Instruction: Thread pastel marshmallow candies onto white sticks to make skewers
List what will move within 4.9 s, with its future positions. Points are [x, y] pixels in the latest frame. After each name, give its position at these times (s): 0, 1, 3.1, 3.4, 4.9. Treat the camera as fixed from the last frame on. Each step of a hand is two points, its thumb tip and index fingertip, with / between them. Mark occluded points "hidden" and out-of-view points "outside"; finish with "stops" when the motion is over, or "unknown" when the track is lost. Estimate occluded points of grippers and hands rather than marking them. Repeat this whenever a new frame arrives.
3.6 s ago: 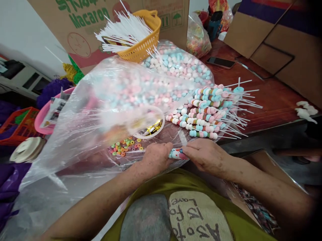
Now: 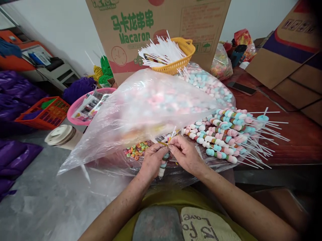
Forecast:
marshmallow skewer with blue end candies: [164, 163] [173, 167] hidden hidden hidden
clear printed candy sleeve: [164, 165] [173, 169] hidden hidden hidden
gold twist tie: [164, 144] [178, 148] hidden hidden hidden
left hand: [169, 148]/[170, 149] [180, 150]/[173, 148] [174, 142]/[173, 141] [171, 135]/[165, 132] [166, 126]/[165, 120]
right hand: [169, 147]/[170, 148] [180, 152]/[184, 161] [238, 178]/[236, 176] [198, 154]/[198, 157] [185, 123]/[177, 120]

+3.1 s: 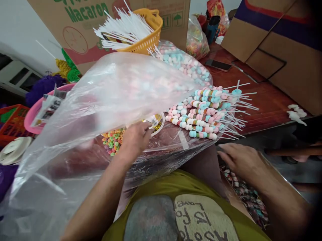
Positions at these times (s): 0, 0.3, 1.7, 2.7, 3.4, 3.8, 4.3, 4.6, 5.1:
marshmallow skewer with red band: hidden hidden hidden [204, 131] [195, 131] [196, 134] [190, 149] [186, 157] [182, 159]
clear printed candy sleeve: hidden hidden [148, 119] [185, 145] [168, 139] [168, 139] [174, 150] [178, 159] [161, 168]
left hand: [154, 131]/[155, 130] [153, 125]/[147, 123] [145, 116]/[143, 110] [188, 152]/[184, 150] [157, 147]/[163, 142] [158, 144]/[164, 141] [177, 163]/[173, 148] [193, 172]/[183, 162] [178, 180]/[172, 173]
right hand: [218, 153]/[217, 150] [178, 139]/[180, 142] [161, 110]/[153, 108] [193, 147]/[197, 155] [199, 125]/[194, 127] [233, 141]/[223, 137] [223, 149]/[217, 152] [208, 153]/[209, 160] [214, 148]/[211, 154]

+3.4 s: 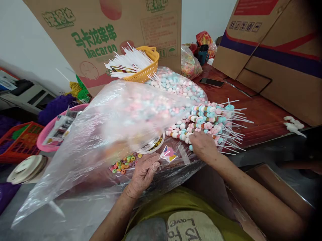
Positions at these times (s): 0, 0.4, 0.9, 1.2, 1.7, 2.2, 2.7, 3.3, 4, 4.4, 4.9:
marshmallow skewer with red band: [194, 146] [192, 150] [188, 166] [185, 175] [180, 176] [180, 172] [180, 176] [179, 174] [165, 184] [151, 193] [153, 194]
clear printed candy sleeve: [167, 156] [167, 156] [173, 167] [178, 176] [161, 187] [168, 177] [167, 177] [167, 179] [167, 182] [152, 192] [156, 191]
left hand: [156, 164]/[163, 159] [157, 161]/[164, 158] [177, 181]/[173, 164] [193, 191]/[184, 180] [178, 200]/[172, 192] [182, 195]/[176, 179] [175, 202]/[170, 188] [192, 190]/[185, 181] [186, 190]/[180, 183] [181, 185]/[177, 175] [164, 176]/[168, 184]
right hand: [197, 140]/[192, 142] [228, 158]/[217, 154] [219, 165]/[215, 169] [206, 169]/[208, 177] [211, 165]/[209, 171] [207, 163]/[207, 169] [209, 171]/[213, 178] [193, 174]/[193, 178] [179, 173]/[170, 172] [171, 171]/[176, 177] [173, 160]/[183, 166]

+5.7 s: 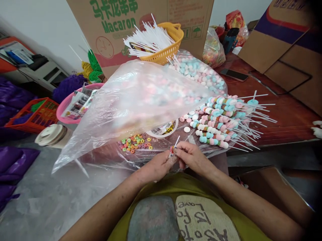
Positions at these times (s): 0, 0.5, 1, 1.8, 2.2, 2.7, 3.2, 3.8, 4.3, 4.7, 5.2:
marshmallow skewer with red band: [171, 157] [167, 163] [136, 139] [170, 152] [174, 150] [166, 147] [164, 147] [171, 151] [174, 161] [189, 142] [176, 145]
clear printed candy sleeve: [171, 157] [167, 163] [136, 138] [169, 154] [174, 152] [166, 150] [164, 150] [170, 153] [173, 163] [189, 142] [176, 145]
gold twist tie: hidden hidden hidden [179, 128] [178, 131] [182, 133] [186, 134] [170, 137] hidden hidden hidden
left hand: [178, 155]/[178, 166] [167, 167]/[166, 170] [143, 135]/[144, 138] [175, 139]/[175, 139] [178, 136]/[174, 134] [171, 135]/[167, 135] [174, 135]/[172, 138] [177, 139]/[178, 145] [177, 154]/[179, 147] [171, 125]/[188, 136] [168, 120]/[191, 149]
right hand: [175, 147]/[176, 154] [173, 166]/[173, 170] unknown

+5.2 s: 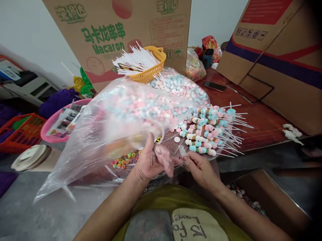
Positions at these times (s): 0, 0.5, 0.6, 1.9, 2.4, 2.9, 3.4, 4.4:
marshmallow skewer with red band: [165, 159] [186, 165] [180, 160] hidden hidden hidden hidden hidden
clear printed candy sleeve: [165, 159] [186, 167] [180, 161] hidden hidden hidden hidden hidden
clear printed candy sleeve: hidden hidden hidden hidden hidden [154, 129] [175, 152] [178, 156]
crumpled white tissue: [292, 133] [292, 133] [292, 133] hidden hidden [283, 129] stops
left hand: [154, 137]/[177, 164] [170, 147]/[179, 178] [183, 155]/[187, 174] [127, 129]/[123, 120] [143, 138]/[141, 141] [154, 129]/[154, 128] [172, 157]/[170, 161] [166, 160]/[170, 162]
right hand: [183, 161]/[185, 170] [187, 156]/[187, 164] [185, 159]/[184, 167] unknown

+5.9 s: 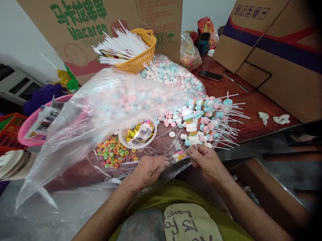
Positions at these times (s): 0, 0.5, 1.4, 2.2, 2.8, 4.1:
marshmallow skewer with white end candies: [191, 127] [195, 151] [195, 154] [174, 143] [177, 139] [202, 156]
clear printed candy sleeve: [176, 158] [167, 152] [172, 154] [174, 159] [173, 159] [173, 153]
left hand: [167, 164]/[165, 169] [155, 158]/[161, 152] [161, 156]/[163, 150] [165, 160]/[169, 151] [171, 164]/[170, 161] [154, 155]/[162, 155]
right hand: [191, 148]/[192, 155] [222, 160]/[212, 153] [227, 163]/[214, 160] [183, 162]/[178, 158] [185, 156]/[189, 164] [241, 167]/[230, 162]

